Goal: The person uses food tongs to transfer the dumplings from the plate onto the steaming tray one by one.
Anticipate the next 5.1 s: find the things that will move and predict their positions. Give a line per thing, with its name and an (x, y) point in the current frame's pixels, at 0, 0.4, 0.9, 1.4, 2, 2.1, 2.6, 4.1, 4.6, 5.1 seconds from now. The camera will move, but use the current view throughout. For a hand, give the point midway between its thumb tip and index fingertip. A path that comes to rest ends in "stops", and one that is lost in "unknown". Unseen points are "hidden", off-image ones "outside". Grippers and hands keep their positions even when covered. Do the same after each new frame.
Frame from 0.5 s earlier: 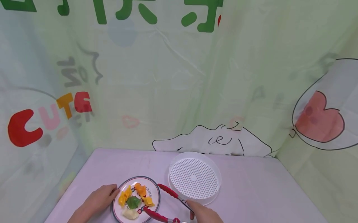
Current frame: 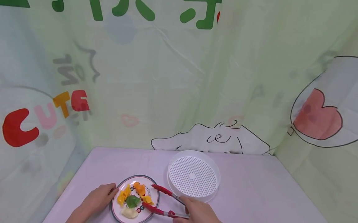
red-tipped metal food tongs: (171, 204) (166, 204) (165, 205) (169, 199) (186, 183) (191, 181) (200, 183) (171, 200) (158, 213) (155, 211)
yellow dumpling: (147, 199) (147, 199) (147, 199) (149, 190) (168, 170) (172, 167) (185, 173) (187, 177) stops
right hand: (184, 215) (181, 213) (180, 214) (183, 208) (200, 191) (204, 188) (213, 190) (185, 206) (172, 220) (172, 217)

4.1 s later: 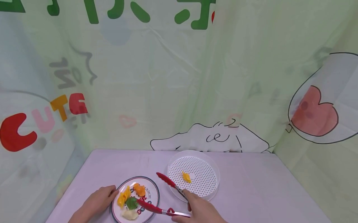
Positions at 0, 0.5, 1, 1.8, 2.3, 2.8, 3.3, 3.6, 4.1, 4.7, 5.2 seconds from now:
red-tipped metal food tongs: (171, 200) (159, 214) (156, 212) (157, 209) (157, 207) (157, 204) (156, 201) (156, 202) (165, 190) (191, 177) (207, 176)
green dumpling: (132, 203) (132, 203) (132, 200) (136, 197) (136, 194) (137, 192) (137, 192) (137, 192) (144, 179) (173, 162) (192, 164)
right hand: (186, 206) (172, 221) (172, 218) (171, 216) (172, 214) (172, 209) (169, 208) (170, 209) (179, 198) (205, 182) (220, 181)

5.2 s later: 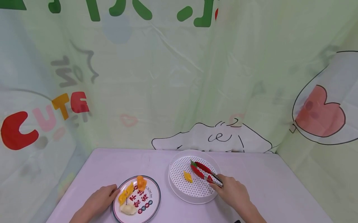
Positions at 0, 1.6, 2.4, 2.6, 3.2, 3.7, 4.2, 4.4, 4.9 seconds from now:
red-tipped metal food tongs: (209, 176) hidden (149, 213) (150, 212) (162, 198) (181, 180) (193, 169) stops
white dumpling: (128, 209) (128, 209) (129, 207) (130, 206) (142, 190) (163, 169) (178, 160) (178, 161) (180, 164)

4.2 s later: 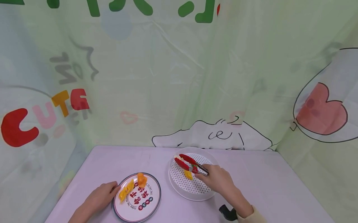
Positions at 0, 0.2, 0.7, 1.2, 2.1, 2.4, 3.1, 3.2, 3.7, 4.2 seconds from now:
red-tipped metal food tongs: (194, 167) (193, 166) (193, 167) (188, 168) (158, 191) (159, 189) (163, 186) (163, 187) (164, 183) (176, 173)
orange dumpling: (142, 180) (142, 180) (142, 180) (142, 180) (142, 180) (142, 180) (145, 177) (145, 177) (144, 172) (156, 160)
right hand: (206, 172) (206, 172) (206, 172) (201, 174) (172, 197) (174, 196) (176, 194) (176, 193) (177, 190) (189, 180)

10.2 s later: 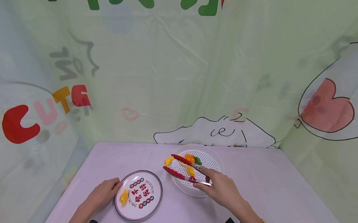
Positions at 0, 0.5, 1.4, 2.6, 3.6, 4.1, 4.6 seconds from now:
red-tipped metal food tongs: (190, 172) (199, 171) (199, 168) (149, 201) (144, 200) (146, 198) (157, 192)
yellow dumpling: (168, 161) (181, 163) (182, 170) stops
yellow dumpling: (124, 197) (124, 197) (124, 197) (124, 197) (125, 195) (127, 193) (137, 185)
right hand: (204, 177) (214, 175) (213, 174) (163, 205) (158, 203) (160, 201) (171, 196)

